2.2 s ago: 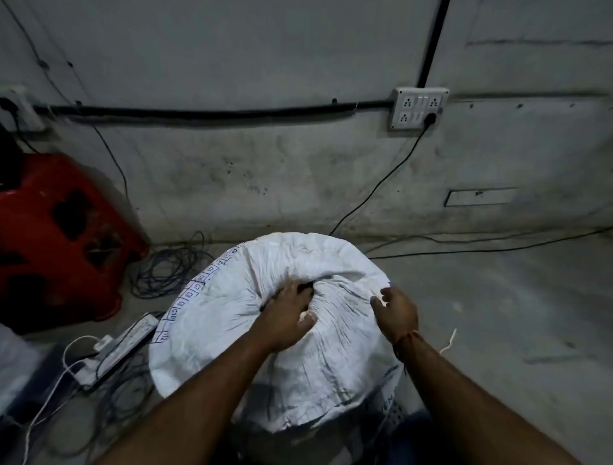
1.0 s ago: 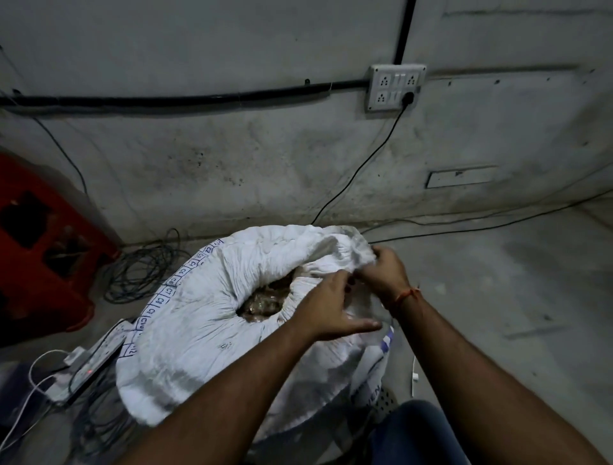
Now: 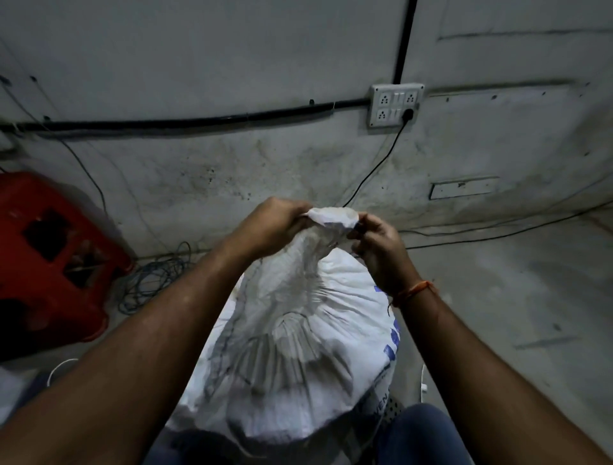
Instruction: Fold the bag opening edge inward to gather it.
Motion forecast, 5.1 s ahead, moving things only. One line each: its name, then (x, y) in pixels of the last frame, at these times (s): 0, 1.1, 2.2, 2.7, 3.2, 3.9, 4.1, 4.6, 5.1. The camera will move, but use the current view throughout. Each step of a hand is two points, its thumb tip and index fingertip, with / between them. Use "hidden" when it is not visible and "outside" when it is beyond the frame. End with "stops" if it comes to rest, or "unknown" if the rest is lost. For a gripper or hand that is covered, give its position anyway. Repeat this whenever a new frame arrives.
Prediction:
white woven sack with blue print: (292, 336) (290, 332) (279, 343) (280, 341) (266, 337) (265, 335) (266, 339) (257, 326) (258, 333)
left hand: (311, 218)/(305, 220) (295, 230)/(294, 229) (276, 242)/(266, 248) (293, 240)/(294, 237) (250, 238)/(250, 230) (269, 232)/(266, 215) (242, 240)/(238, 233) (269, 209)/(262, 206) (228, 237)/(220, 235)
right hand: (356, 244)/(340, 223) (357, 222)/(348, 224) (336, 250)/(329, 239) (295, 259)/(299, 238) (315, 244)/(315, 239) (277, 243)/(279, 231) (291, 240)/(291, 226) (256, 237)/(257, 220) (273, 239)/(272, 228)

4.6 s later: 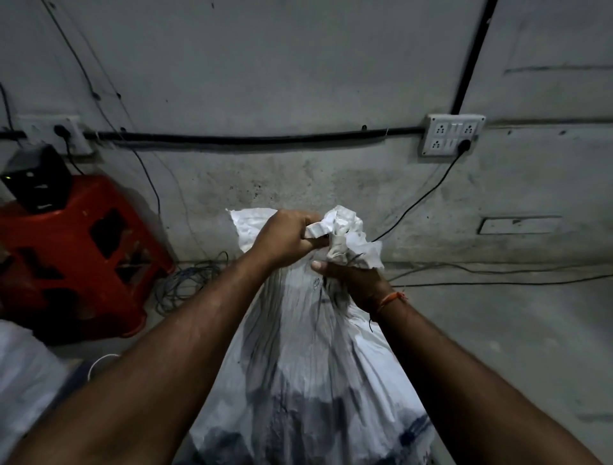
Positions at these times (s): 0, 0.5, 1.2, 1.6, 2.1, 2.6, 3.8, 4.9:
white woven sack with blue print: (306, 360) (306, 366) (301, 367) (297, 359) (304, 353) (306, 353) (318, 353) (309, 351)
left hand: (329, 237)/(321, 233) (285, 261)/(277, 258) (303, 261)/(308, 245) (289, 242)/(284, 247) (315, 233)/(303, 244) (311, 286)/(296, 250) (336, 250)/(333, 239) (320, 311)/(313, 309)
right hand: (313, 264)/(315, 247) (327, 267)/(328, 255) (312, 266)/(313, 249) (295, 267)/(299, 244) (308, 255)/(312, 235) (305, 244)/(306, 236) (299, 276)/(308, 258) (309, 341)/(324, 293)

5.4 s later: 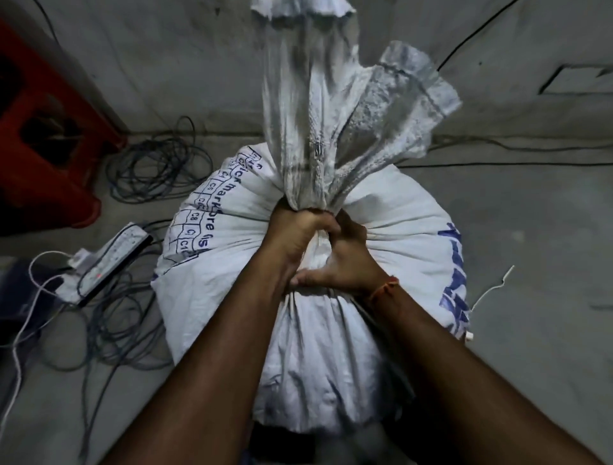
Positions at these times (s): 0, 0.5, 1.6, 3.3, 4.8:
white woven sack with blue print: (311, 283) (316, 282) (311, 284) (317, 278) (322, 300)
left hand: (337, 231)/(332, 212) (346, 220)/(343, 211) (317, 249)/(292, 206) (325, 222)/(321, 211) (331, 248)/(279, 224)
right hand: (287, 279)/(306, 219) (295, 235)/(304, 220) (297, 248)/(302, 235) (300, 241)/(308, 220) (366, 275)/(367, 239)

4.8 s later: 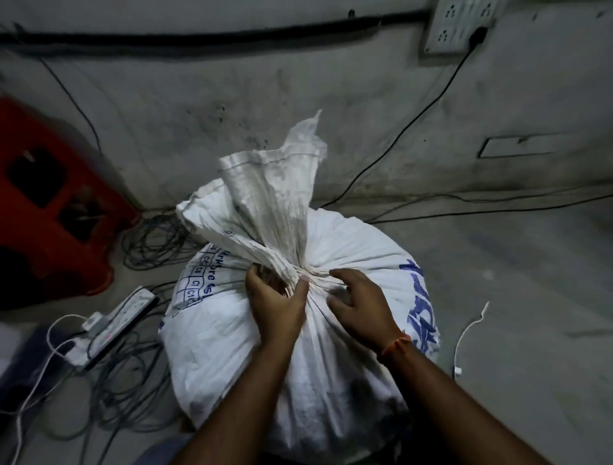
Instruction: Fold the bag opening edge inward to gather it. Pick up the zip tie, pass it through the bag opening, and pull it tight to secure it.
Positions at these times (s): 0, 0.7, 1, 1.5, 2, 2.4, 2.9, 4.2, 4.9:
white woven sack with blue print: (302, 321) (258, 299) stops
white plastic zip tie: (463, 336) (463, 336) (463, 336) (459, 345) (463, 334) (475, 279) (387, 215) (315, 254) (322, 252)
left hand: (306, 280)/(267, 266) (481, 314)/(487, 304) (491, 338)/(493, 331) (462, 348)/(466, 350) (462, 341)/(460, 340) (493, 286)/(505, 290) (419, 228)/(427, 229) (319, 248)/(326, 249) (332, 274)/(344, 272)
right hand: (333, 298)/(332, 272) (492, 321)/(489, 303) (507, 363)/(504, 348) (447, 376)/(446, 369) (464, 367)/(464, 352) (488, 329)/(483, 314) (421, 249)/(422, 245) (326, 244)/(313, 250) (318, 254)/(313, 256)

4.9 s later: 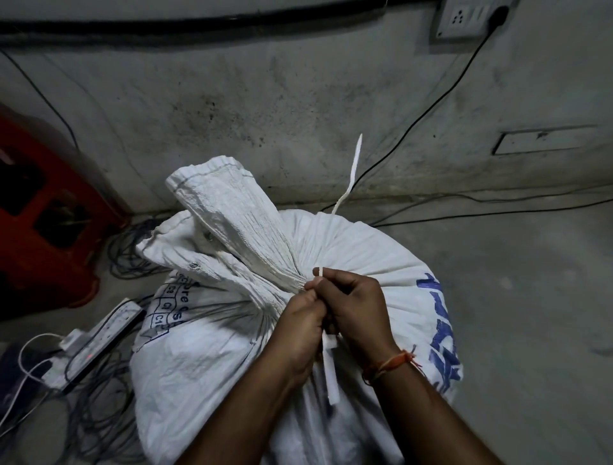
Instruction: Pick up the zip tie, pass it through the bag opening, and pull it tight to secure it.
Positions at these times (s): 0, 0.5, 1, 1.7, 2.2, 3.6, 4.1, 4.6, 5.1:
white woven sack with blue print: (289, 328) (289, 328) (289, 328) (289, 328) (296, 325) (297, 333) (298, 332) (302, 336) (295, 338)
white plastic zip tie: (321, 268) (333, 268) (328, 265) (335, 266) (327, 272) (326, 318) (325, 320) hidden hidden
left hand: (332, 304)/(347, 301) (347, 306)/(360, 303) (337, 299)/(353, 293) (333, 307)/(331, 314) (296, 268)/(281, 258) (293, 269)/(264, 241) (274, 328)/(274, 282) (281, 303)/(257, 292) (279, 305)/(260, 312)
right hand: (315, 280)/(308, 282) (335, 270)/(331, 263) (323, 275)/(324, 253) (329, 272)/(330, 254) (321, 279)/(323, 266) (299, 280)/(292, 282) (309, 289)/(308, 294) (310, 291)/(309, 295) (299, 320)/(314, 315)

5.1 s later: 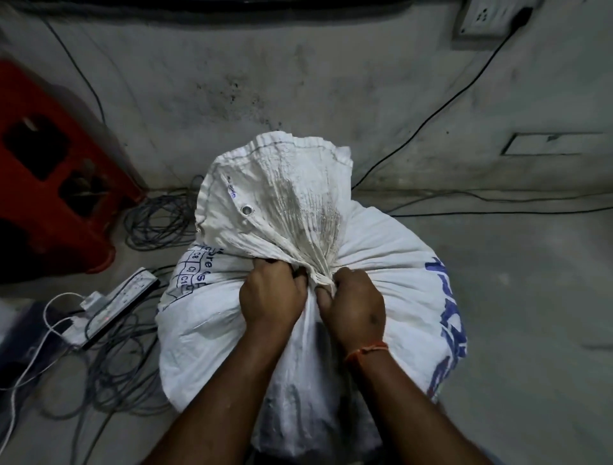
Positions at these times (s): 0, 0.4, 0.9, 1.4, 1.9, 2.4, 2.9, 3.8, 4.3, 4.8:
white plastic zip tie: hidden hidden (300, 289) (282, 289) (292, 290) (294, 285) (296, 283) (287, 285) (289, 286) (292, 289)
left hand: (303, 269)/(285, 275) (269, 294)/(269, 296) (293, 273)/(297, 288) (270, 275)/(274, 276) (273, 274)/(277, 266) (292, 284)/(287, 273) (291, 281)/(291, 273) (295, 286)/(298, 285) (287, 277)/(293, 282) (284, 280)/(291, 279)
right hand: (320, 284)/(334, 281) (314, 287)/(327, 292) (314, 283)/(330, 306) (286, 300)/(300, 294) (301, 302)/(303, 291) (304, 295)/(303, 283) (300, 292)/(303, 282) (291, 291)/(294, 283) (290, 292)/(297, 289) (298, 296)/(296, 275)

